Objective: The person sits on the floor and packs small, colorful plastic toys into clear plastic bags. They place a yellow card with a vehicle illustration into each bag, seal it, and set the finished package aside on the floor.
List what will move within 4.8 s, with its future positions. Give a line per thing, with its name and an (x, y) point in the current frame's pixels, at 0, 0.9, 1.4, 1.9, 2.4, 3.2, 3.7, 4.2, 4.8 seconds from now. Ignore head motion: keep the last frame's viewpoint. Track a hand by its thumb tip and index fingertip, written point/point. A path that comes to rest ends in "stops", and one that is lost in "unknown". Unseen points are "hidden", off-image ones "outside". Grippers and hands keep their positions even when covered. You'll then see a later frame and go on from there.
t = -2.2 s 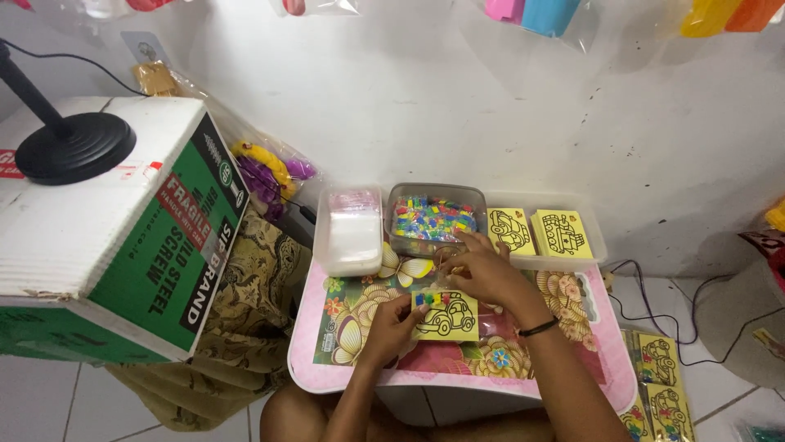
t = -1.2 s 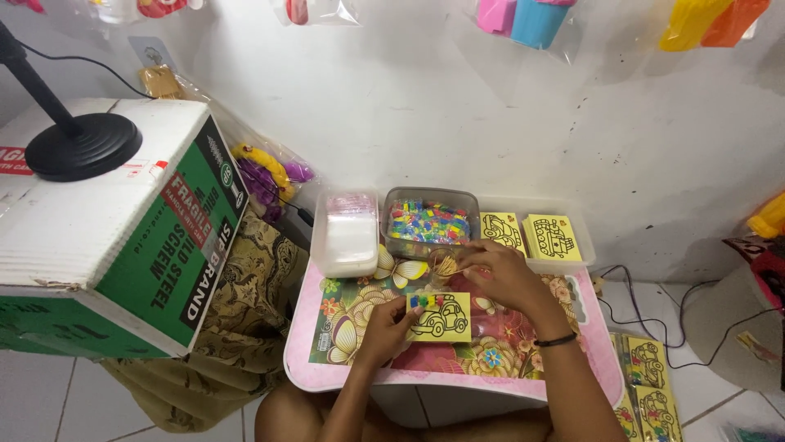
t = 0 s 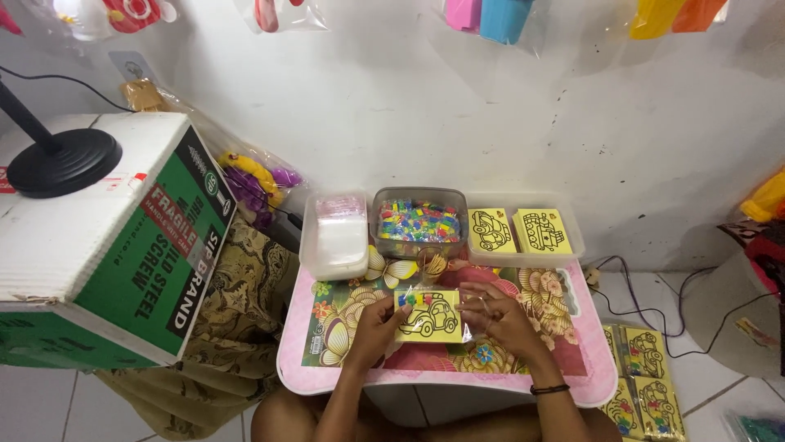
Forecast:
yellow car card with colorful pieces in a clear bag: (428, 316) (419, 312) (418, 310) (418, 311) (420, 312) (426, 303) (437, 339) stops
left hand: (407, 308)/(404, 321) (410, 322)/(401, 289) (408, 318)/(401, 286) (407, 318)/(392, 286) (409, 319)/(396, 285) (415, 327)/(411, 299) (410, 314)/(407, 288) (412, 313)/(410, 300) (415, 310)/(414, 301)
right hand: (462, 317)/(455, 312) (437, 325)/(443, 313) (440, 327)/(437, 323) (441, 329)/(450, 295) (440, 321)/(438, 308) (456, 311)/(492, 270) (456, 310)/(482, 272) (453, 314)/(452, 298) (453, 313)/(453, 303)

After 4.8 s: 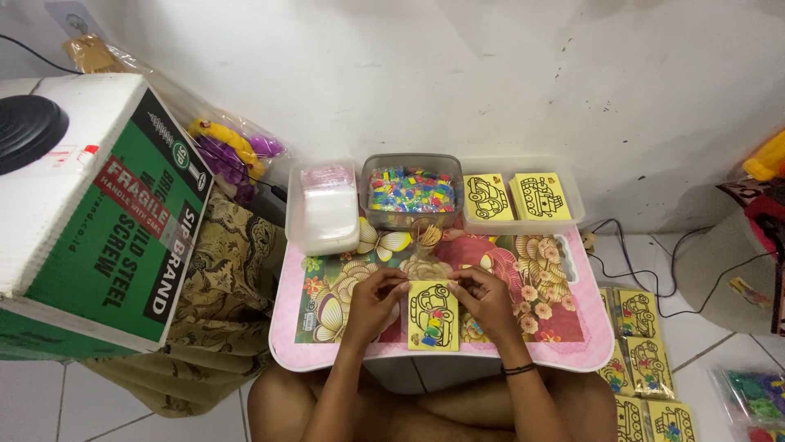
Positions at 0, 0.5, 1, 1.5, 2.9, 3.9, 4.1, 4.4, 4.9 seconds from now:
yellow car card with colorful pieces in a clear bag: (433, 316) (432, 314) (435, 311) (437, 313) (438, 310) (438, 293) (437, 292) (442, 294) (495, 299)
left hand: (409, 286)/(408, 277) (408, 280)/(407, 283) (402, 281)/(404, 275) (406, 285)/(410, 290) (411, 290)/(408, 300) (411, 292)/(406, 306) stops
right hand: (449, 288)/(449, 278) (450, 285)/(452, 285) (453, 281)/(457, 286) (454, 278)/(455, 281) (456, 277)/(454, 279) (461, 278)/(462, 256) (456, 281)/(454, 272) (461, 284)/(457, 276) (513, 300)/(508, 292)

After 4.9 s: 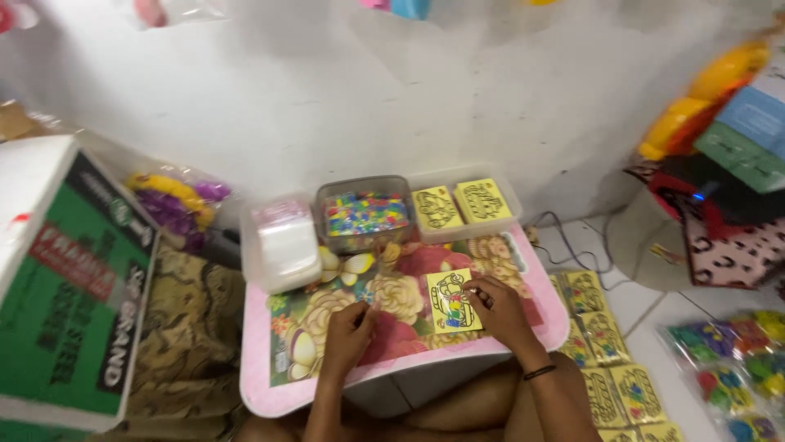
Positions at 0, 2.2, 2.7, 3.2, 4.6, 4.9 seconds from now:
yellow car card with colorful pieces in a clear bag: (454, 301) (545, 282) (532, 285) (560, 288) stops
right hand: (470, 299)/(464, 292) (557, 284)/(552, 269) (545, 291)/(541, 279) (563, 262)/(566, 243) (408, 298)/(421, 259) (409, 299)/(416, 273)

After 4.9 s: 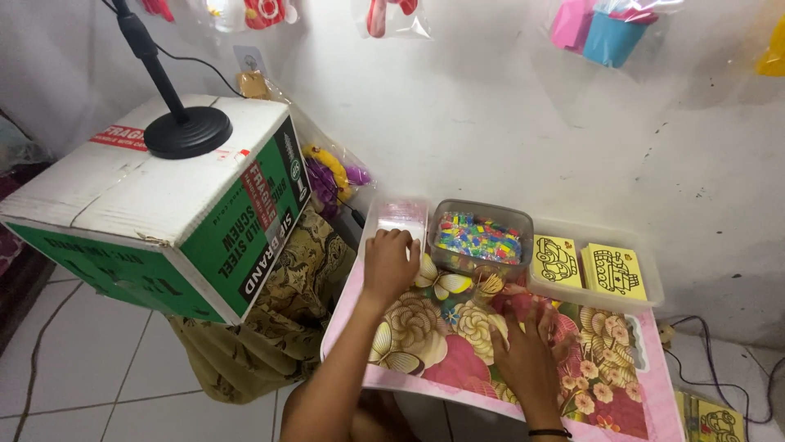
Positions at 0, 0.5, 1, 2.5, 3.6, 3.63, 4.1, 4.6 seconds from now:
clear plastic bag: hidden hidden (397, 237) (509, 322) (502, 334) (502, 334) (502, 335) (500, 344)
left hand: (416, 243)/(411, 246) (414, 247)/(389, 269) (414, 230)/(392, 253) (487, 352)/(491, 325) (493, 335)/(493, 338) (493, 336)/(494, 339) (492, 339)/(494, 339) (493, 342)/(496, 340)
right hand: (491, 330)/(507, 310) (490, 331)/(509, 314) (491, 331)/(509, 313) (537, 326)/(537, 317) (535, 332)/(528, 325) (538, 332)/(528, 325) (552, 328)/(538, 321) (532, 340)/(516, 345)

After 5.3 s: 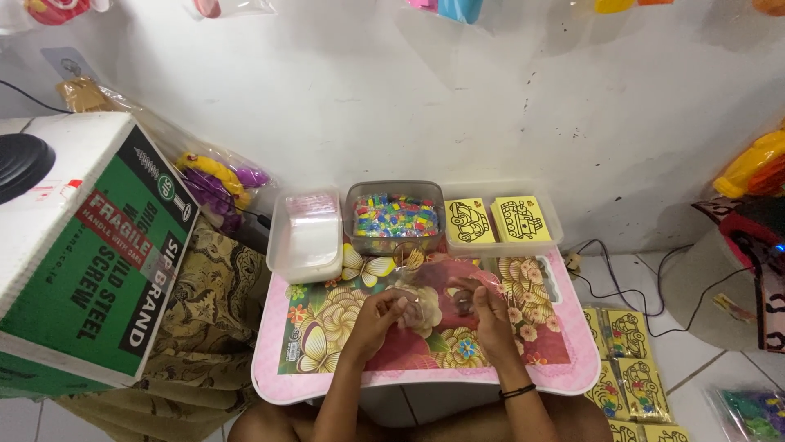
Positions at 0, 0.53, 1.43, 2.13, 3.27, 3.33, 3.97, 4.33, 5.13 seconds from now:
clear plastic bag: (429, 298) (426, 299) (432, 298) (454, 297) (441, 297) (441, 298) (444, 297) (442, 298) (433, 298)
yellow tank card: (521, 219) (521, 219) (521, 219) (521, 219) (516, 213) (516, 213) (526, 242) (522, 268) (504, 285)
right hand: (481, 288)/(454, 281) (478, 296)/(447, 308) (469, 300)/(459, 281) (517, 278)/(502, 275) (526, 226)/(533, 232) (526, 223)/(532, 229) (555, 251)/(559, 238) (540, 293)/(558, 273) (527, 303)/(544, 273)

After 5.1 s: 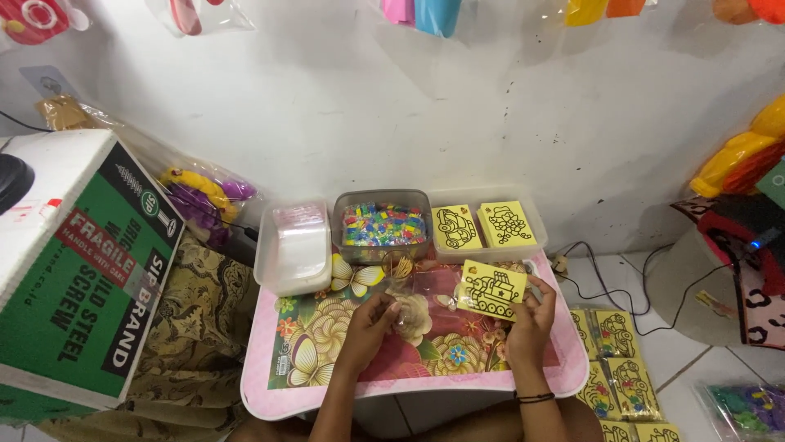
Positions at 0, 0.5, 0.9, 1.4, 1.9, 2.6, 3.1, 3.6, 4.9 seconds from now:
yellow tank card: (491, 291) (489, 290) (486, 298) (482, 301) (488, 293) (493, 288) (477, 300) (450, 303) (413, 317)
left hand: (397, 307)/(400, 312) (397, 306)/(399, 310) (396, 307)/(400, 310) (401, 309)/(401, 313) (404, 310)/(402, 318) (403, 308)/(402, 313) (402, 307)/(403, 311) (407, 312)/(413, 311) (407, 320)/(410, 320)
right hand: (513, 308)/(529, 277) (513, 307)/(527, 279) (511, 307)/(521, 279) (507, 305)/(514, 280) (513, 300)/(529, 278) (516, 299)/(536, 281) (505, 300)/(513, 279) (479, 304)/(485, 283) (461, 324)/(449, 308)

